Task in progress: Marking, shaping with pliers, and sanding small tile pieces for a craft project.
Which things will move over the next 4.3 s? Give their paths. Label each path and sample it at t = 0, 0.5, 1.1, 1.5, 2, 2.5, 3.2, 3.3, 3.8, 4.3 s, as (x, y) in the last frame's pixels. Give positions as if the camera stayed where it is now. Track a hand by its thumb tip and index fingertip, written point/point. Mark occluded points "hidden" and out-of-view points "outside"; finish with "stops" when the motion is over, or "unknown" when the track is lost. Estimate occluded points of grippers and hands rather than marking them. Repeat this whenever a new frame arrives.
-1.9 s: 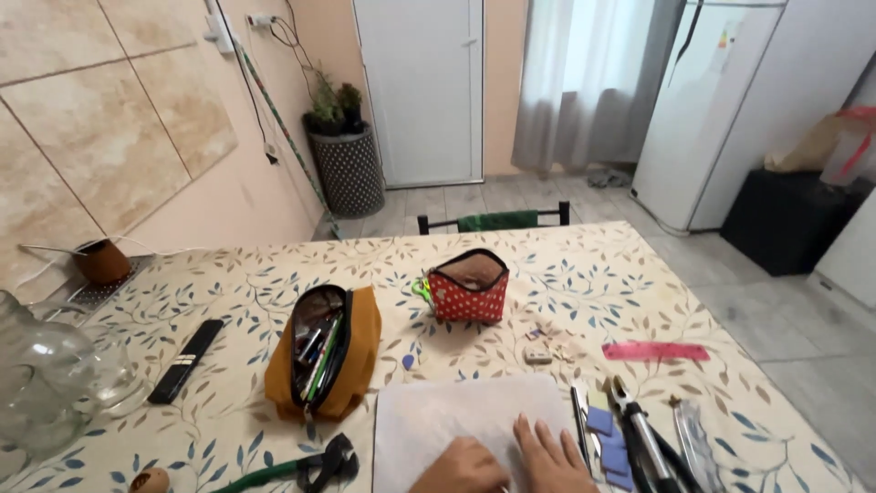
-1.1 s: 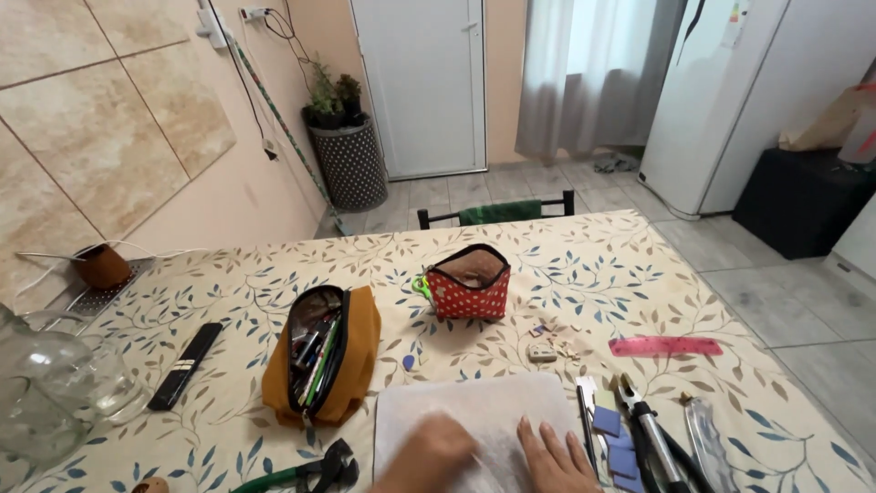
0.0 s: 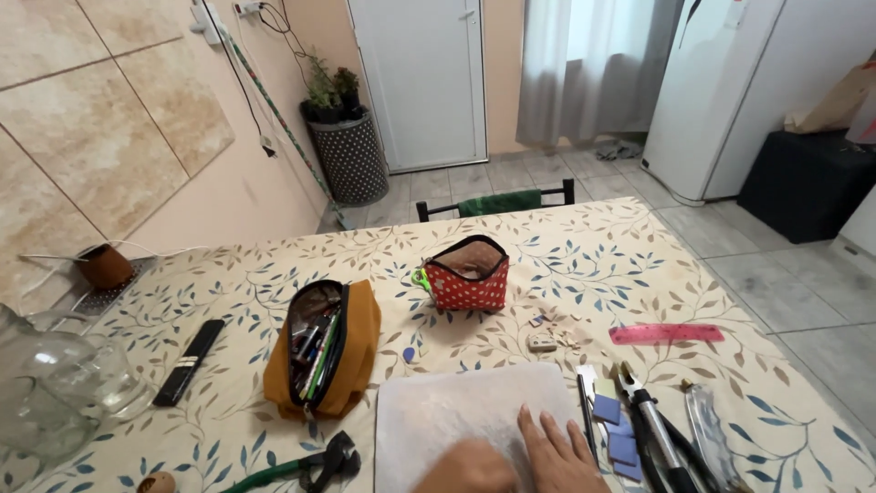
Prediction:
small pale green tile piece: hidden (471, 435) (489, 458) (502, 475) outside (491, 467) (458, 431) (453, 427) (444, 426) outside
left hand: (522, 491)/(512, 492) (458, 435)/(457, 440) (488, 445)/(483, 452) (501, 450)/(491, 464) (513, 487)/(510, 489) (464, 438)/(462, 440) (497, 481)/(495, 485) (454, 433)/(456, 432) (435, 429)/(437, 432) outside
right hand: (509, 490)/(522, 409) outside/(524, 409) (537, 492)/(524, 409) outside/(522, 413) outside/(527, 412) outside/(527, 410) outside/(528, 411) outside/(526, 410) (523, 492)/(525, 408) outside/(524, 410)

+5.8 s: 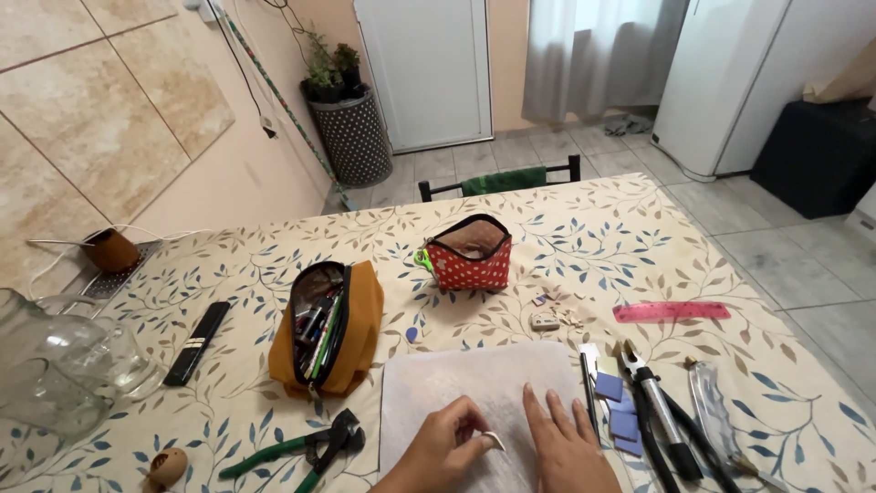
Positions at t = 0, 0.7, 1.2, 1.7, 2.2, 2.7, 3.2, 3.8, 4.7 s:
small pale green tile piece: (493, 440) (497, 445) (500, 448) (457, 391) (500, 437) (519, 464) (457, 395) (521, 470) hidden
left hand: (494, 439)/(487, 435) (507, 439)/(489, 457) (492, 436)/(482, 446) (456, 393)/(459, 392) (505, 427)/(493, 434) (521, 461)/(524, 466) (462, 399)/(460, 398) (524, 468)/(517, 465) (485, 436)/(475, 445)
right hand: (552, 475)/(527, 388) (553, 475)/(525, 386) (556, 479)/(529, 390) outside/(528, 392) (496, 483)/(527, 388) (529, 459)/(526, 389) (502, 479)/(524, 388) (519, 467)/(526, 388) (498, 489)/(525, 386)

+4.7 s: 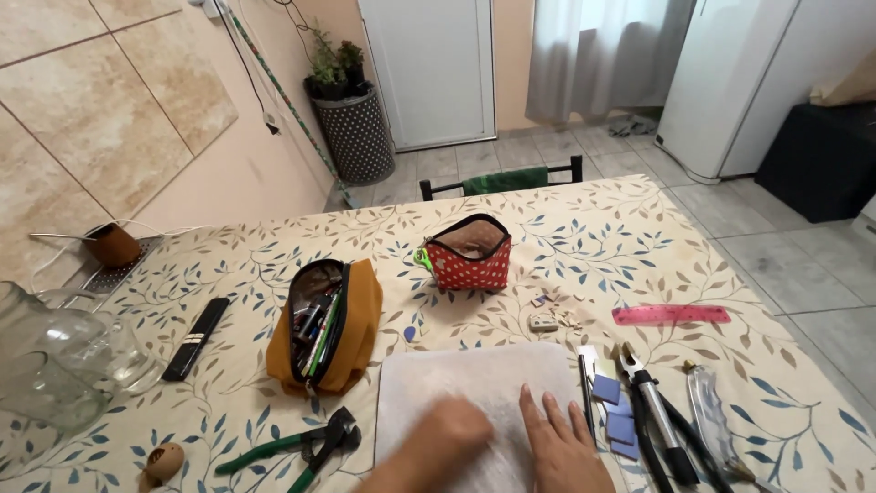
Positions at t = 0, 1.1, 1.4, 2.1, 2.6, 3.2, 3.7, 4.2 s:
small pale green tile piece: hidden hidden hidden hidden hidden hidden (448, 391) (468, 406)
left hand: (483, 437)/(472, 445) (520, 479)/(508, 470) (473, 420)/(473, 421) (422, 392)/(435, 392) (482, 415)/(477, 415) (471, 424)/(465, 432) (447, 393)/(449, 394) (461, 410)/(465, 407)
right hand: (495, 490)/(524, 387) (521, 460)/(523, 389) outside/(523, 387) (488, 492)/(522, 388) (493, 477)/(524, 391) (507, 467)/(526, 389) (508, 461)/(524, 387) (487, 474)/(522, 387)

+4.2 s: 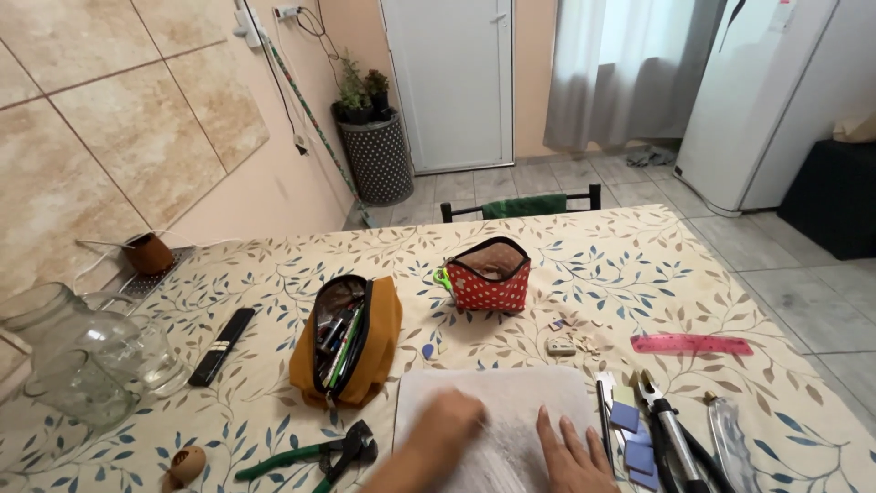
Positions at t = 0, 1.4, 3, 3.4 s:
small pale green tile piece: (485, 426) hidden hidden (493, 444)
left hand: (477, 429)/(481, 426) outside/(504, 492) (456, 456)/(459, 462) (491, 442)/(492, 435)
right hand: outside/(538, 409) (541, 469)/(535, 409) (511, 483)/(535, 410) (508, 471)/(513, 411)

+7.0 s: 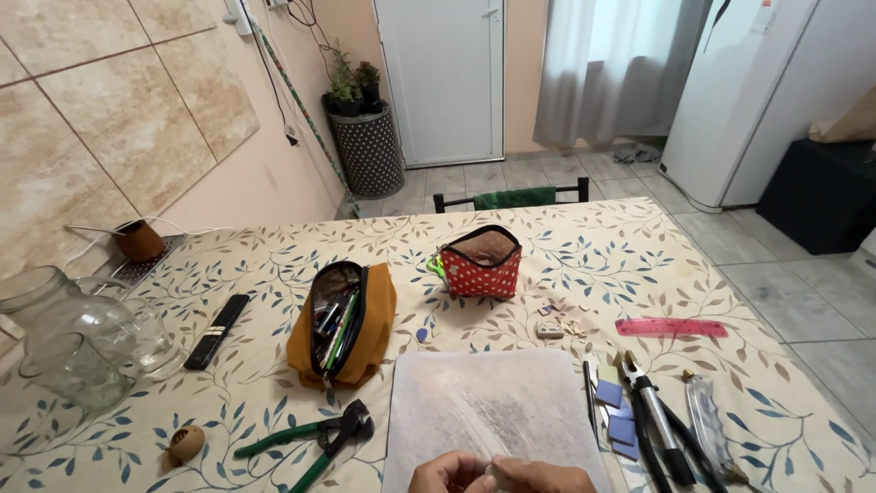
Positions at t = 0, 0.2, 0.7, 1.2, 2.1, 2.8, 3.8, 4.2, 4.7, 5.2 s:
small pale green tile piece: hidden (486, 467) (485, 481) (482, 470) (481, 478) (486, 462) (487, 453) (489, 437) (486, 418) (483, 416)

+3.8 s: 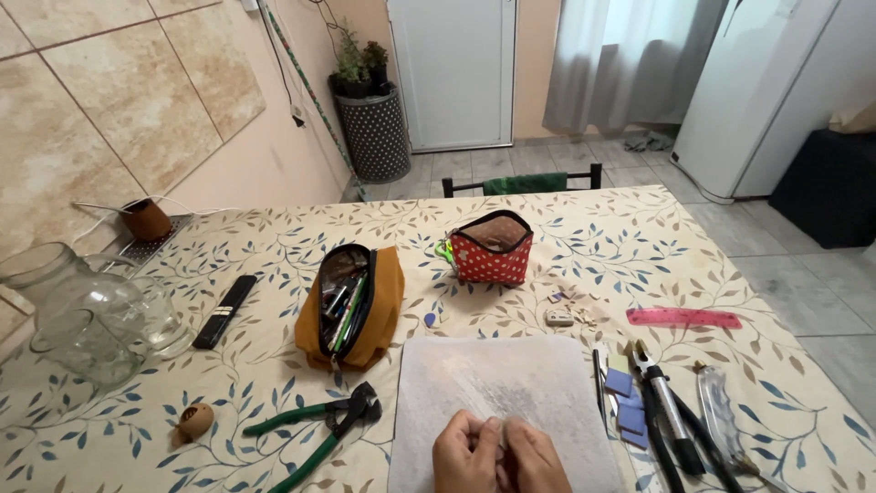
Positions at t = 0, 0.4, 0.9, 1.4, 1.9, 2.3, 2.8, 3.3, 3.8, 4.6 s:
small pale green tile piece: (501, 435) (503, 419) (501, 400) (498, 399) (503, 407) (504, 409) (508, 412) (505, 412) (500, 414) (501, 405)
left hand: (493, 414)/(487, 443) (493, 401)/(486, 428) (493, 385)/(487, 412) (486, 384)/(482, 409) (494, 391)/(491, 416) (495, 396)/(493, 420) (498, 400)/(494, 426) (498, 400)/(496, 422) (511, 410)/(498, 427) (496, 394)/(500, 407)
right hand: (508, 413)/(509, 452) (506, 422)/(505, 441) (508, 401)/(503, 429) (497, 412)/(502, 425) (506, 408)/(505, 431) (507, 420)/(512, 414) (505, 415)/(515, 442) (508, 412)/(512, 442) (508, 426)/(508, 447) (509, 415)/(503, 437)

